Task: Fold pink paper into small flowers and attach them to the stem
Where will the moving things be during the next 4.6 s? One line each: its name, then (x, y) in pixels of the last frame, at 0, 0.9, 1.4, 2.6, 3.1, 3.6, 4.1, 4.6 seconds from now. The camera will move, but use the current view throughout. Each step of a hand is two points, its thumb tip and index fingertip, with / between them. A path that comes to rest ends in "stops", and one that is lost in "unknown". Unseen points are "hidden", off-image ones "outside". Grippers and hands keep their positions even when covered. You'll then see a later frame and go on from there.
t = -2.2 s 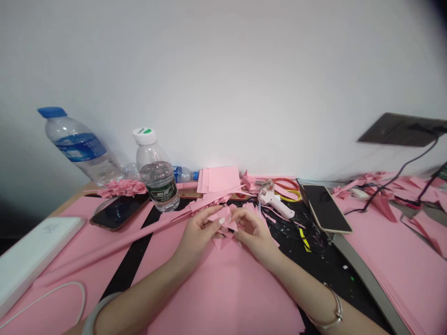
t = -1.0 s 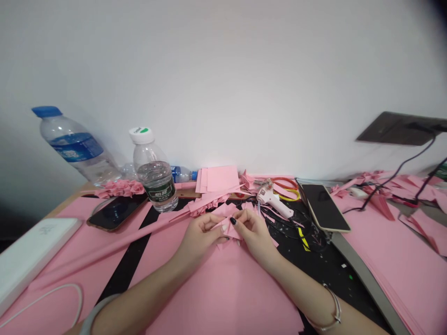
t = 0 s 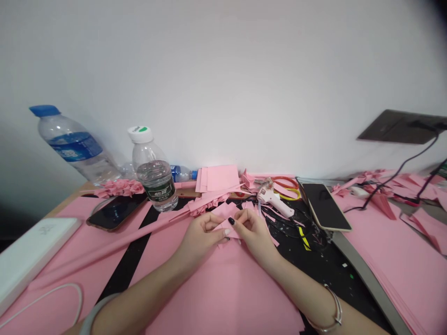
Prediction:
left hand: (233, 229)/(226, 226) (235, 229)/(226, 224) (235, 228)/(227, 225) (238, 241)/(230, 222) (236, 233)/(226, 219) (225, 213)/(223, 213) (230, 224)/(221, 203) (230, 221)/(230, 221)
right hand: (230, 217)/(240, 228) (231, 215)/(240, 232) (233, 215)/(241, 233) (228, 224)/(239, 241) (230, 222)/(242, 237) (235, 225)/(229, 229) (234, 218)/(233, 220) (239, 221)/(228, 216)

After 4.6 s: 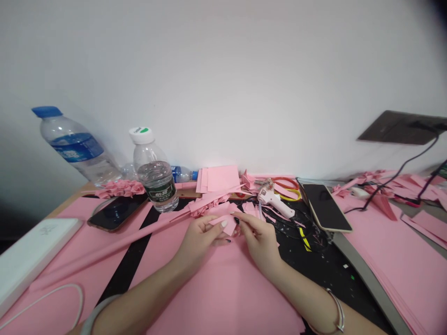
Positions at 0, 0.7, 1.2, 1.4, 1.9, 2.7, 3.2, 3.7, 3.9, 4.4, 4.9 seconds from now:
left hand: (231, 221)/(230, 221) (224, 215)/(226, 221) (232, 226)/(229, 214) (234, 228)/(229, 216) (239, 241)/(233, 218) (234, 225)/(227, 217) (235, 228)/(228, 222) (232, 223)/(224, 215) (232, 222)/(224, 214) (232, 221)/(225, 214) (231, 220)/(226, 218)
right hand: (240, 222)/(229, 216) (238, 233)/(221, 220) (241, 231)/(222, 219) (243, 223)/(234, 215) (234, 224)/(242, 243) (236, 217)/(241, 234) (240, 219)/(230, 223) (238, 227)/(223, 207) (236, 230)/(222, 207) (233, 232)/(221, 206) (235, 230)/(225, 205)

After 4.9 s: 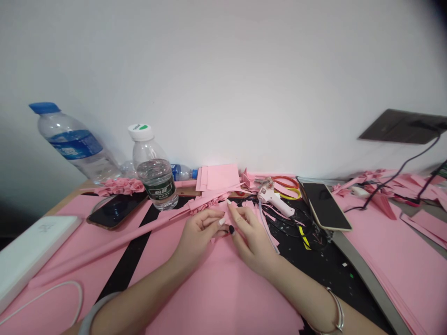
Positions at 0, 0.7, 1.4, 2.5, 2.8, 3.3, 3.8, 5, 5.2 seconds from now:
small folded pink paper: (227, 219) (234, 228) (235, 226) (234, 232) (234, 230) (228, 219) stops
left hand: (231, 219)/(225, 216) (236, 231)/(231, 226) (235, 225)/(231, 221) (234, 230)/(230, 219) (236, 229)/(232, 219) (228, 220)/(226, 214) (226, 220)/(225, 215) (234, 224)/(230, 213) (236, 227)/(231, 212)
right hand: (235, 229)/(225, 203) (236, 217)/(247, 234) (240, 216)/(249, 233) (233, 218)/(245, 233) (235, 216)/(245, 232) (237, 220)/(228, 210) (236, 221)/(226, 211) (240, 220)/(229, 215) (240, 221)/(230, 217)

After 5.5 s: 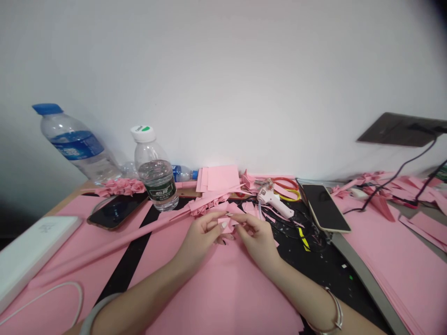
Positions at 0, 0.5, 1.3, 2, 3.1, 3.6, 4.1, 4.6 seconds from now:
left hand: (232, 222)/(230, 213) (228, 218)/(227, 212) (229, 220)/(226, 211) (235, 231)/(232, 217) (236, 232)/(232, 217) (230, 223)/(227, 216) (224, 222)/(226, 213) (223, 226)/(231, 217)
right hand: (239, 225)/(229, 220) (236, 234)/(221, 219) (241, 231)/(222, 217) (237, 221)/(242, 234) (235, 220)/(244, 235) (235, 221)/(238, 232) (233, 229)/(232, 234) (233, 231)/(230, 235)

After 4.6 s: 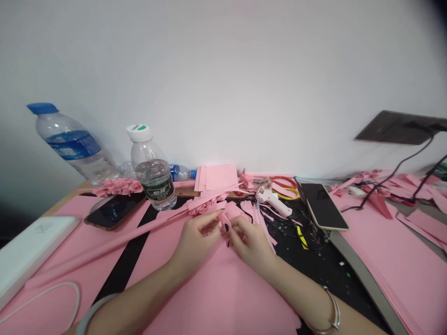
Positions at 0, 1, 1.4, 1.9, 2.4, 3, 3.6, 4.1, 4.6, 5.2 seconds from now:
left hand: (220, 225)/(228, 216) (223, 212)/(219, 229) (227, 218)/(219, 239) (226, 220)/(217, 241) (224, 221)/(216, 243) (227, 219)/(218, 244) (227, 220)/(220, 245) (228, 221)/(218, 242) (227, 220)/(213, 244) (227, 220)/(217, 243)
right hand: (230, 229)/(228, 233) (228, 223)/(229, 229) (228, 221)/(230, 228) (228, 222)/(230, 227) (228, 221)/(230, 228) (227, 223)/(228, 229) (229, 221)/(231, 230) (228, 223)/(230, 232) (220, 229)/(227, 234) (227, 222)/(229, 230)

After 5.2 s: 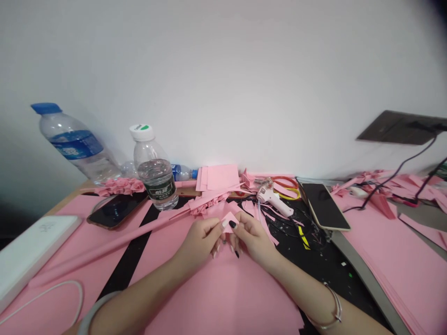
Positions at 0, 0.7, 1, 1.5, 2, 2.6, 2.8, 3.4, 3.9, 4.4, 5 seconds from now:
left hand: (229, 221)/(219, 243) (223, 222)/(213, 241) (224, 222)/(223, 244) (225, 218)/(226, 228) (227, 221)/(228, 236) (228, 223)/(229, 238) unknown
right hand: (230, 222)/(231, 230) (233, 226)/(234, 233) (225, 235)/(236, 243) (233, 221)/(235, 232) (233, 230)/(229, 220) (233, 227)/(229, 220) (235, 229)/(229, 220) (242, 221)/(232, 218) (239, 222)/(231, 225) (237, 232)/(223, 220) (237, 233)/(222, 218)

